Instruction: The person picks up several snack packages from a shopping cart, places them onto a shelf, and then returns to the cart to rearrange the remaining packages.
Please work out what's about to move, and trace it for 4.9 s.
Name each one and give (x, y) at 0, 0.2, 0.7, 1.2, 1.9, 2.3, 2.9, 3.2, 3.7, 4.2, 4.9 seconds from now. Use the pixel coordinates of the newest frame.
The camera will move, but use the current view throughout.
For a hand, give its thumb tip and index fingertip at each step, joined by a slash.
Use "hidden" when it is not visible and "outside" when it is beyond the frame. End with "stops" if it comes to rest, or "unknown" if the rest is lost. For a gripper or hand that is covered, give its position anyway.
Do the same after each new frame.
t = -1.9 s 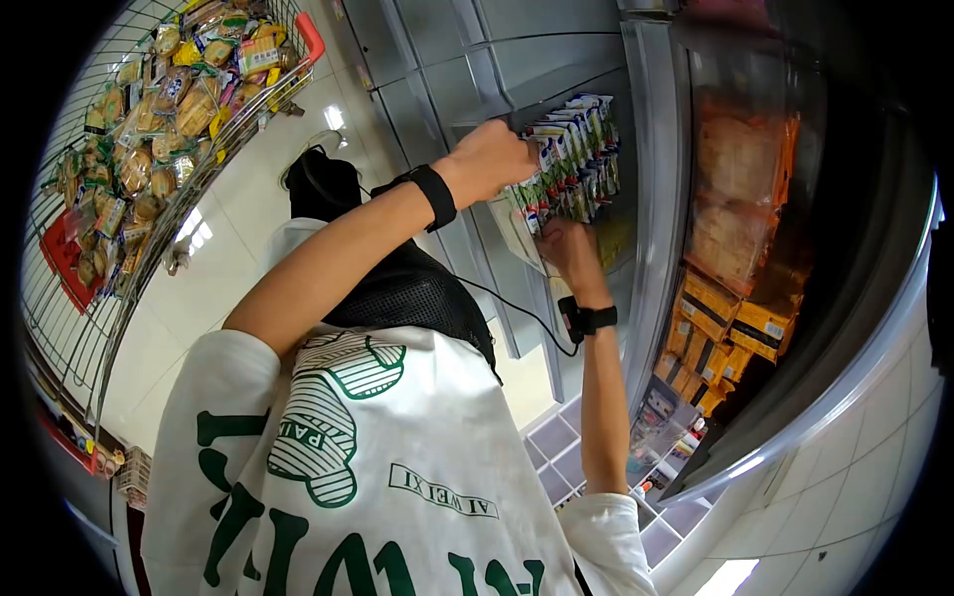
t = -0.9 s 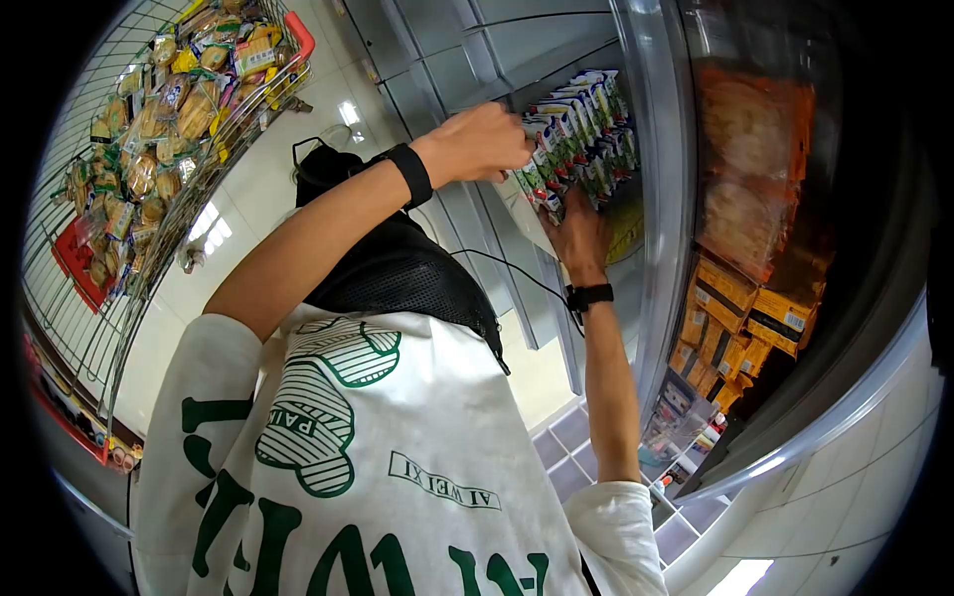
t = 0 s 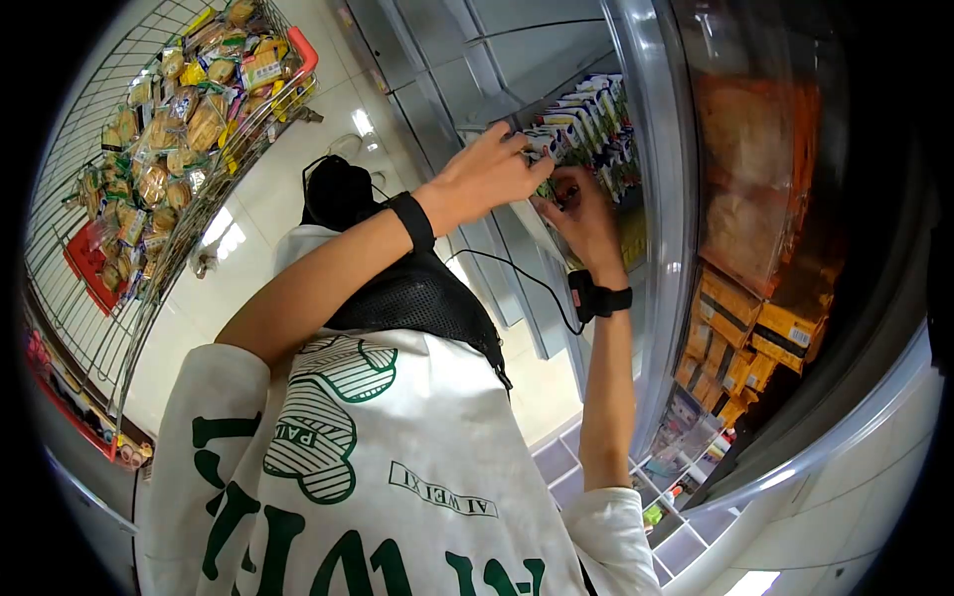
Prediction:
clear plastic bin of cracker packets: (578, 149) (579, 135) (578, 136) (576, 162) (573, 157) (559, 142) (560, 158) (564, 165) (574, 155) (584, 144) (584, 144)
left hand: (499, 173)/(532, 158) (502, 172)/(526, 159) (503, 172)/(522, 165) (500, 176)/(505, 173) (543, 141)/(537, 127) (524, 135)/(519, 122) (514, 122)/(550, 121) (522, 116)/(550, 118) (581, 135)/(589, 130) (542, 145)/(569, 136) (146, 306)/(143, 303)
right hand: (539, 203)/(556, 174) (527, 182)/(545, 149) (530, 184)/(549, 152) (584, 247)/(577, 242) (571, 226)/(579, 217) (554, 210)/(565, 199) (554, 227)/(564, 226) (567, 227)/(573, 231) (594, 228)/(599, 223) (571, 234)/(587, 230) (269, 273)/(261, 253)

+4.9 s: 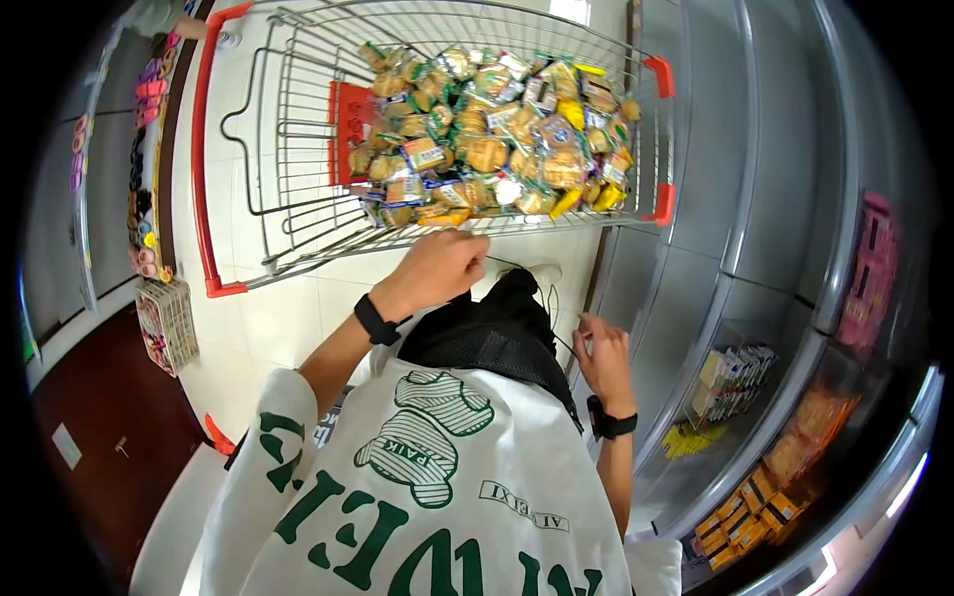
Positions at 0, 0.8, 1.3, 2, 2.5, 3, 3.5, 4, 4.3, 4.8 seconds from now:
white and yellow cracker packet: (423, 153) (426, 151) (422, 153) (489, 100) (528, 166) (527, 180) (528, 180) (534, 176) (533, 181) (552, 139)
small stack of white and yellow cracker packets: hidden hidden hidden hidden (439, 173) (436, 176) (444, 185) (438, 183) (440, 181) (475, 94)
left hand: (477, 263)/(475, 257) (424, 162)/(403, 127) (401, 165)/(402, 119) (393, 91)/(393, 98) (404, 164)/(419, 152) (401, 171)/(420, 165) (413, 180)/(434, 179) (419, 188)/(433, 187) (399, 174)/(442, 160) (481, 109)/(453, 74)
right hand: (579, 331)/(584, 315) (557, 266)/(558, 254) (545, 157)/(545, 150) (480, 85)/(485, 85) (522, 165)/(525, 158) (522, 182)/(528, 180) (526, 184)/(538, 176) (530, 185)/(541, 183) (527, 190)/(539, 186) (552, 139)/(546, 131)

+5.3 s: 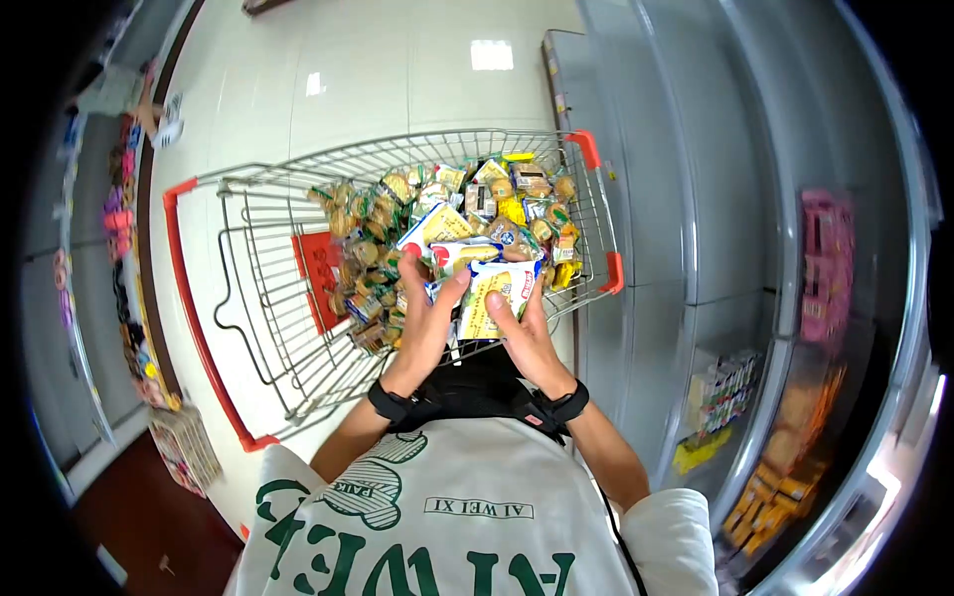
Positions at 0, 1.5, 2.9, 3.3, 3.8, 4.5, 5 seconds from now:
white and yellow cracker packet: (496, 299) (551, 436) (552, 537) (547, 532) (669, 454) (717, 428) hidden
small stack of white and yellow cracker packets: (444, 243) (509, 374) (540, 507) (568, 508) (664, 436) (679, 443) (673, 446)
left hand: (457, 268)/(427, 246) (528, 407)/(503, 354) (524, 548)/(554, 483) (542, 555)/(577, 478) (677, 453)/(669, 428) (703, 426)/(694, 431) (709, 435)/(682, 428)
right hand: (492, 290)/(506, 248) (564, 430)/(557, 409) (524, 543)/(546, 504) (528, 548)/(559, 493) (671, 464)/(684, 449) (717, 437)/(720, 433) (691, 440)/(689, 438)

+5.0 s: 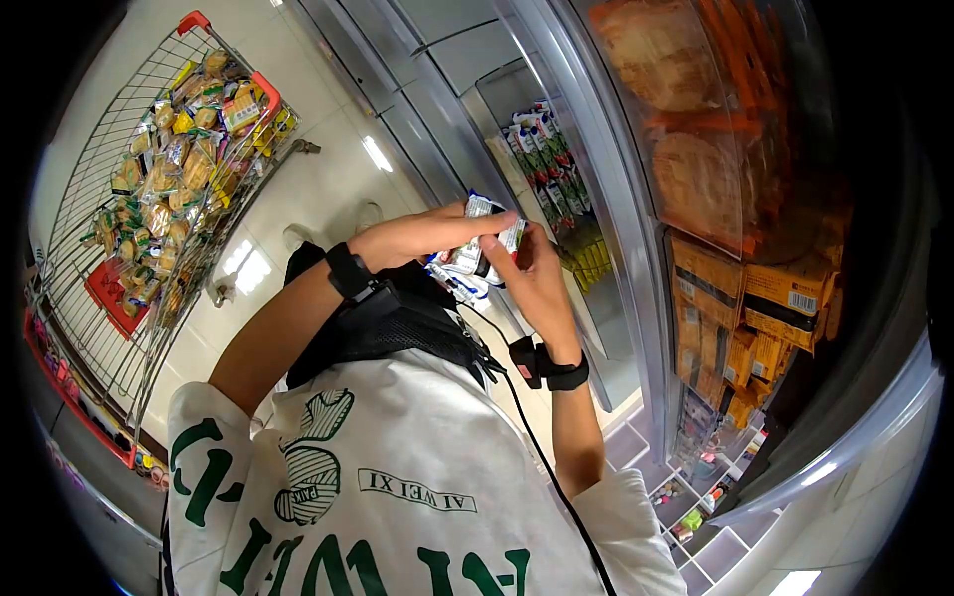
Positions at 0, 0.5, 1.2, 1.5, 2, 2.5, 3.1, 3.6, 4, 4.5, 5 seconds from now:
small stack of white and yellow cracker packets: (462, 265) (475, 238) hidden hidden hidden hidden hidden (517, 241) (453, 241) (444, 224) (446, 239)
white and yellow cracker packet: (490, 238) (582, 229) (551, 242) (550, 249) (574, 208) (569, 199) (557, 199) (551, 197) (543, 198) (547, 204) (557, 224)
left hand: (513, 219)/(487, 227) (500, 242)/(488, 192) (498, 220)/(536, 184) (496, 215)/(540, 185) (507, 216)/(545, 188) (516, 225)/(523, 208) (502, 242)/(541, 192) (501, 254)/(533, 191) (456, 261)/(461, 198) (475, 219)/(450, 177) (455, 225)/(453, 210)
right hand: (485, 242)/(501, 239) (620, 230)/(608, 219) (552, 191)/(553, 204) (554, 203)/(558, 204) (601, 221)/(606, 214) (575, 209)/(588, 192) (568, 202)/(571, 178) (529, 225)/(558, 197) (527, 208)/(557, 184) (530, 212)/(560, 192) (510, 240)/(518, 224)

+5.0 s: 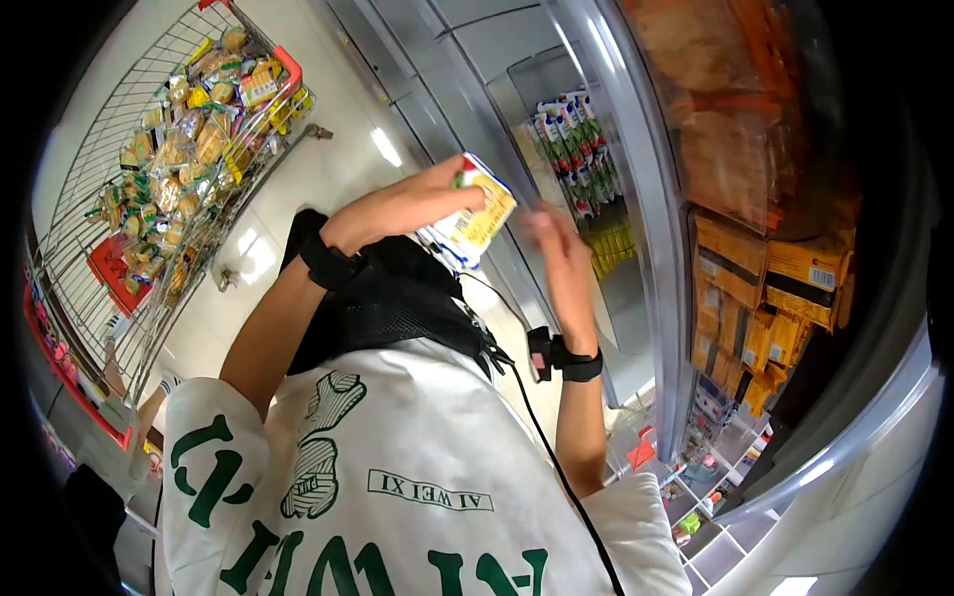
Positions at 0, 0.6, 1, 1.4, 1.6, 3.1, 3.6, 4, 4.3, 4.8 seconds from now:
small stack of white and yellow cracker packets: (471, 213) (451, 223) (455, 150) (558, 127) (573, 83) (612, 86) (627, 192) (594, 196) (593, 194) (600, 202)
left hand: (483, 198)/(478, 185) (453, 178)/(453, 192) (430, 124)/(442, 123) (439, 135)/(429, 108) (427, 148)/(426, 129) (586, 123)/(578, 101) (633, 73)/(622, 70) (636, 94)/(630, 92) (633, 97)/(629, 94) (604, 124)/(591, 116)
right hand: (535, 217)/(541, 205) (572, 163)/(564, 149) (464, 149)/(479, 136) (577, 117)/(568, 113) (576, 88)/(591, 88) (605, 87)/(640, 86) (633, 198)/(660, 198) (585, 211)/(633, 211) (594, 202)/(640, 207) (614, 213)/(633, 210)

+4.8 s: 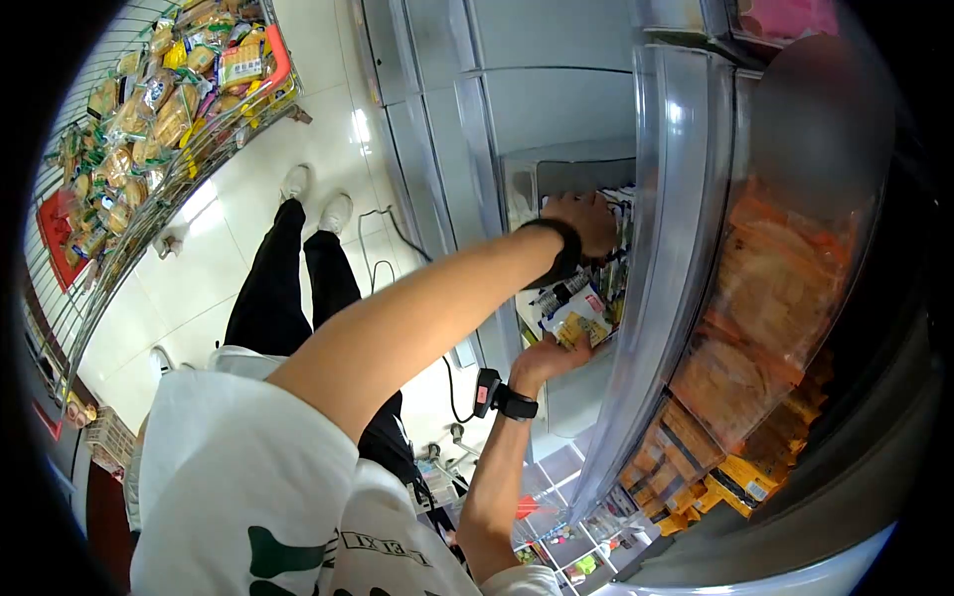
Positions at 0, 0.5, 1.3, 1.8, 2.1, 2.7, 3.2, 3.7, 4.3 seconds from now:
small stack of white and yellow cracker packets: (575, 314) (565, 315) (571, 218) (553, 208) (549, 186) (522, 186) (524, 187) (487, 215) (487, 215)
left hand: (608, 235)/(594, 214) (608, 231)/(595, 228) (465, 230)/(482, 225) (463, 218)/(476, 201) (512, 232)/(556, 209) (519, 236)/(558, 209) (522, 237)/(567, 213) (264, 351)/(265, 304) (107, 368)/(99, 344)
right hand: (586, 331)/(604, 324) (580, 333)/(603, 322) (557, 233)/(596, 224) (573, 206)/(590, 182) (548, 211)/(573, 178) (642, 227)/(632, 216) (587, 197)/(607, 190) (496, 303)/(537, 265) (138, 353)/(128, 316)

